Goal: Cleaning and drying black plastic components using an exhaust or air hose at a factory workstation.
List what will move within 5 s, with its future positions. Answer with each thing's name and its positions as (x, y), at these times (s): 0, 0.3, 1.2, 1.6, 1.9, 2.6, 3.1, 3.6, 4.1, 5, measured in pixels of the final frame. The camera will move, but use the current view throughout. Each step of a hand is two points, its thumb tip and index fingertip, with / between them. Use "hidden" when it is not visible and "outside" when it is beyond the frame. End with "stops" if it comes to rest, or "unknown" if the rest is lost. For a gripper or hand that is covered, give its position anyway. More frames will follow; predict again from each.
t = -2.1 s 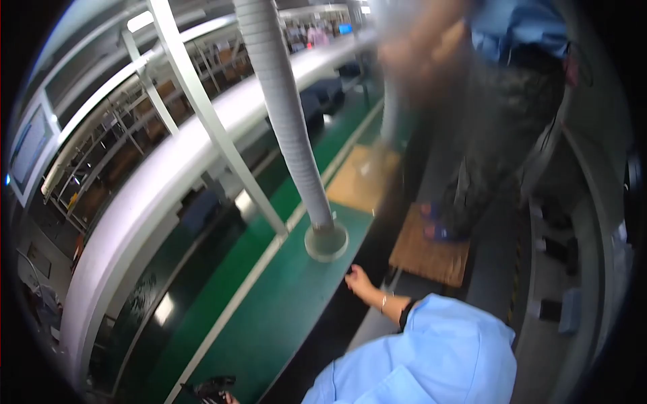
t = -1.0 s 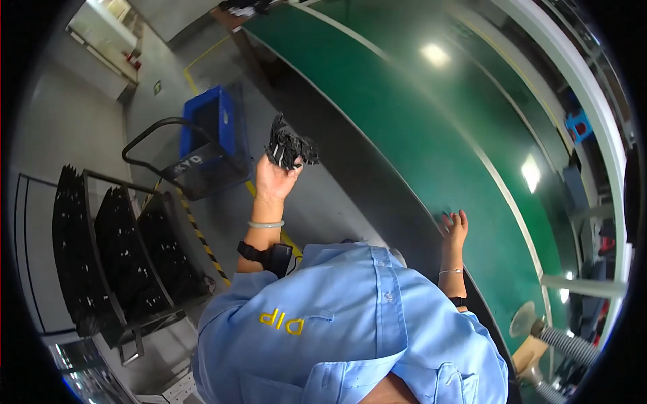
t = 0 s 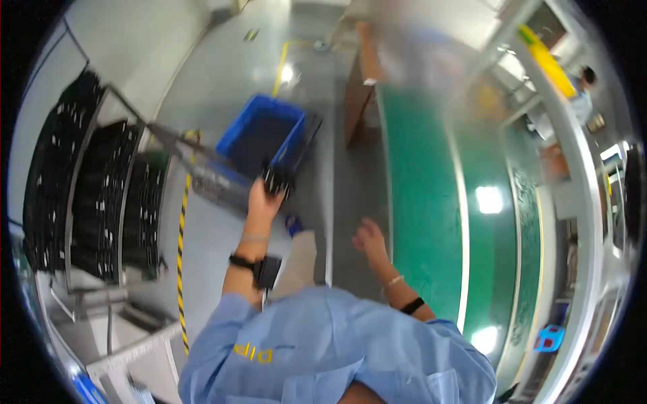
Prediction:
black cloth with white stripes: (277, 180) (268, 146) (253, 152) (253, 161) (260, 172) (263, 165) (267, 169) (266, 171) (258, 164) (262, 156)
left hand: (271, 186)/(271, 180) (259, 141)/(261, 141) (248, 164)/(245, 168) (258, 172)/(252, 167) (251, 175)/(248, 181) (253, 173)/(251, 177) (259, 179)/(251, 182) (262, 177)/(261, 182) (259, 169)/(257, 172) (258, 158)/(254, 161)
right hand: (359, 231)/(362, 221) (342, 186)/(344, 182) (285, 132)/(284, 130) (265, 158)/(260, 154) (263, 160)/(261, 158) (273, 148)/(273, 146) (278, 143)/(279, 141) (273, 158)/(273, 157) (261, 154)/(260, 153) (262, 157)/(263, 158)

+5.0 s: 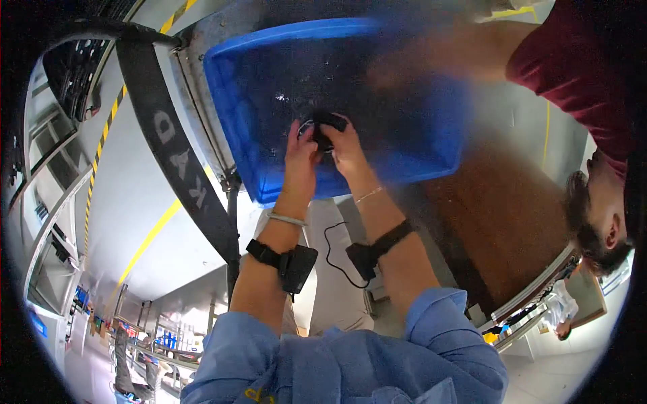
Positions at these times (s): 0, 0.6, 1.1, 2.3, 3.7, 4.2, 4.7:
black cloth with white stripes: (323, 129) (312, 153) (312, 155) (305, 197) (450, 214) (449, 174) hidden
left hand: (309, 141)/(301, 120) (271, 130)/(291, 124) (292, 129)/(329, 124) (293, 155)/(316, 156) (422, 305)/(430, 273) outside (179, 372)/(173, 365)
right hand: (322, 125)/(323, 115) (325, 157)/(324, 132) (311, 164)/(321, 136) (298, 230)/(305, 197) (441, 180)/(437, 147) (439, 185)/(449, 145) unknown

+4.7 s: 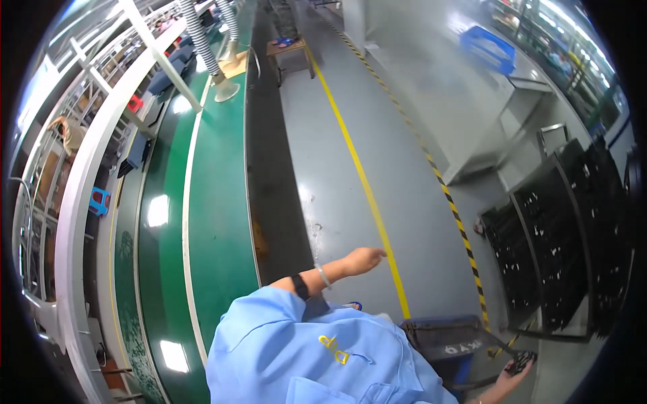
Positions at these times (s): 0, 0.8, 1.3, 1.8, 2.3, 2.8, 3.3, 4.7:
black cloth with white stripes: (520, 363) (457, 152) (385, 100) (363, 81) (330, 66) (267, 75) (255, 88) (234, 101)
clear funnel hood on gray corrugated hose: (225, 89) (225, 89) (225, 89) (225, 89) (248, 87) stops
left hand: (380, 260)/(385, 255) (319, 178)/(318, 175) (270, 123)/(270, 123) (251, 92)/(242, 95) (248, 87)/(232, 97) (248, 89)/(235, 95) (249, 87)/(234, 94) (251, 92)/(243, 97)
right hand: (518, 372)/(518, 365) (460, 140)/(457, 145) (386, 92)/(384, 93) (363, 74)/(361, 76) (328, 61)/(328, 64) (266, 73)/(264, 73) (257, 90)/(254, 87) (236, 101)/(232, 103)

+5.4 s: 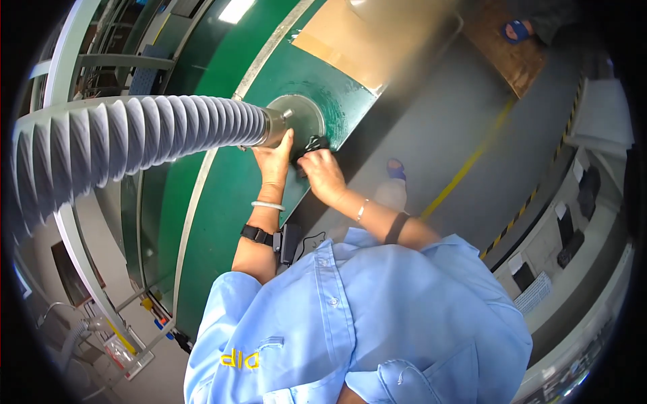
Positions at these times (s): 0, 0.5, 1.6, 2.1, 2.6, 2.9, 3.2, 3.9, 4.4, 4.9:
black cloth with white stripes: (311, 150) (381, 162) (286, 126) (296, 195) (277, 172) (287, 214) (285, 231) (325, 222) (280, 272) (356, 214)
clear funnel hood on gray corrugated hose: (294, 125) (314, 128) (308, 136) (273, 132) (264, 127) (255, 103) (282, 95) (320, 194) (346, 275) (351, 250)
left hand: (293, 133)/(269, 122) (287, 121)/(277, 107) (276, 127)/(299, 94) (230, 133)/(269, 90) (251, 136)/(262, 96) (221, 114)/(258, 87) (242, 108)/(279, 81) (273, 206)/(298, 144) (309, 272)/(338, 213) (309, 252)/(313, 178)
right hand: (310, 169)/(303, 160) (382, 161)/(381, 147) (281, 132)/(278, 116) (316, 197)/(296, 194) (294, 177)/(279, 159) (299, 224)/(276, 208) (297, 228)/(276, 240) (323, 230)/(328, 217) (316, 234)/(296, 269) (374, 210)/(382, 195)

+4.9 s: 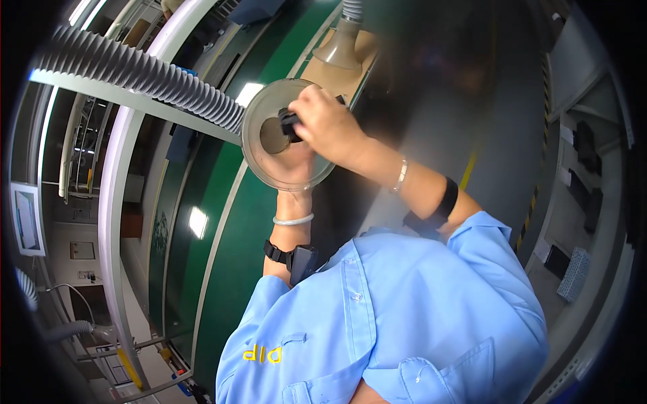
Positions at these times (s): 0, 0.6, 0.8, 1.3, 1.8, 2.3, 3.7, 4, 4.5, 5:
black cloth with white stripes: (292, 122) (307, 125) (308, 123) (301, 117) (290, 109) (307, 116) (269, 141) (274, 147) (287, 138) (268, 144)
clear funnel hood on gray corrugated hose: (288, 134) (289, 124) (281, 127) (282, 130) (280, 133) (282, 135) (263, 142) (261, 139) (262, 133) (270, 136)
left hand: (261, 126)/(270, 110) (282, 129)/(271, 113) (282, 135)/(271, 119) (255, 134)/(262, 114) (304, 139)/(273, 110) (251, 130)/(264, 114) (256, 135)/(252, 121) (248, 133)/(249, 119) (271, 123)/(252, 108) (281, 139)/(263, 118)
right hand: (304, 123)/(300, 105) (274, 128)/(275, 117) (269, 137)/(263, 124) (287, 151)/(280, 146) (291, 133)/(283, 128) (274, 148)/(271, 143) (270, 125)/(258, 120) (276, 157)/(276, 147) (293, 139)/(290, 125) (280, 165)/(275, 157)

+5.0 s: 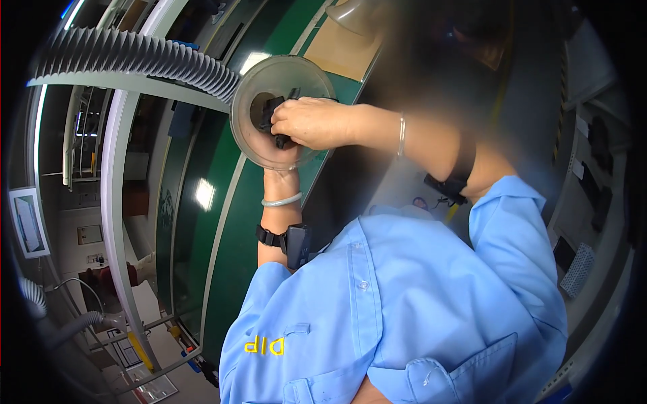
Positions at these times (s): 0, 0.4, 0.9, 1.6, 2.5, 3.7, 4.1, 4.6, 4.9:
black cloth with white stripes: (278, 119) (274, 110) (260, 105) (259, 120) (299, 107) hidden (292, 126) (281, 117) (282, 117)
clear funnel hood on gray corrugated hose: (280, 111) (286, 109) (272, 103) (271, 109) (298, 107) (290, 108) (295, 114) (290, 106) (285, 109)
left hand: (294, 115)/(272, 91) (257, 103)/(280, 86) (248, 103)/(257, 86) (236, 108)/(255, 88) (259, 114)/(285, 96) (248, 116)/(274, 96) (255, 116)/(283, 95) (255, 113)/(270, 102) (250, 115)/(273, 99)
right hand: (292, 143)/(285, 133) (293, 120)/(282, 117) (266, 109)/(262, 98) (257, 119)/(248, 115) (287, 112)/(297, 96) (291, 123)/(283, 112) (276, 120)/(279, 112) (265, 111)/(261, 103) (266, 120)/(263, 107)

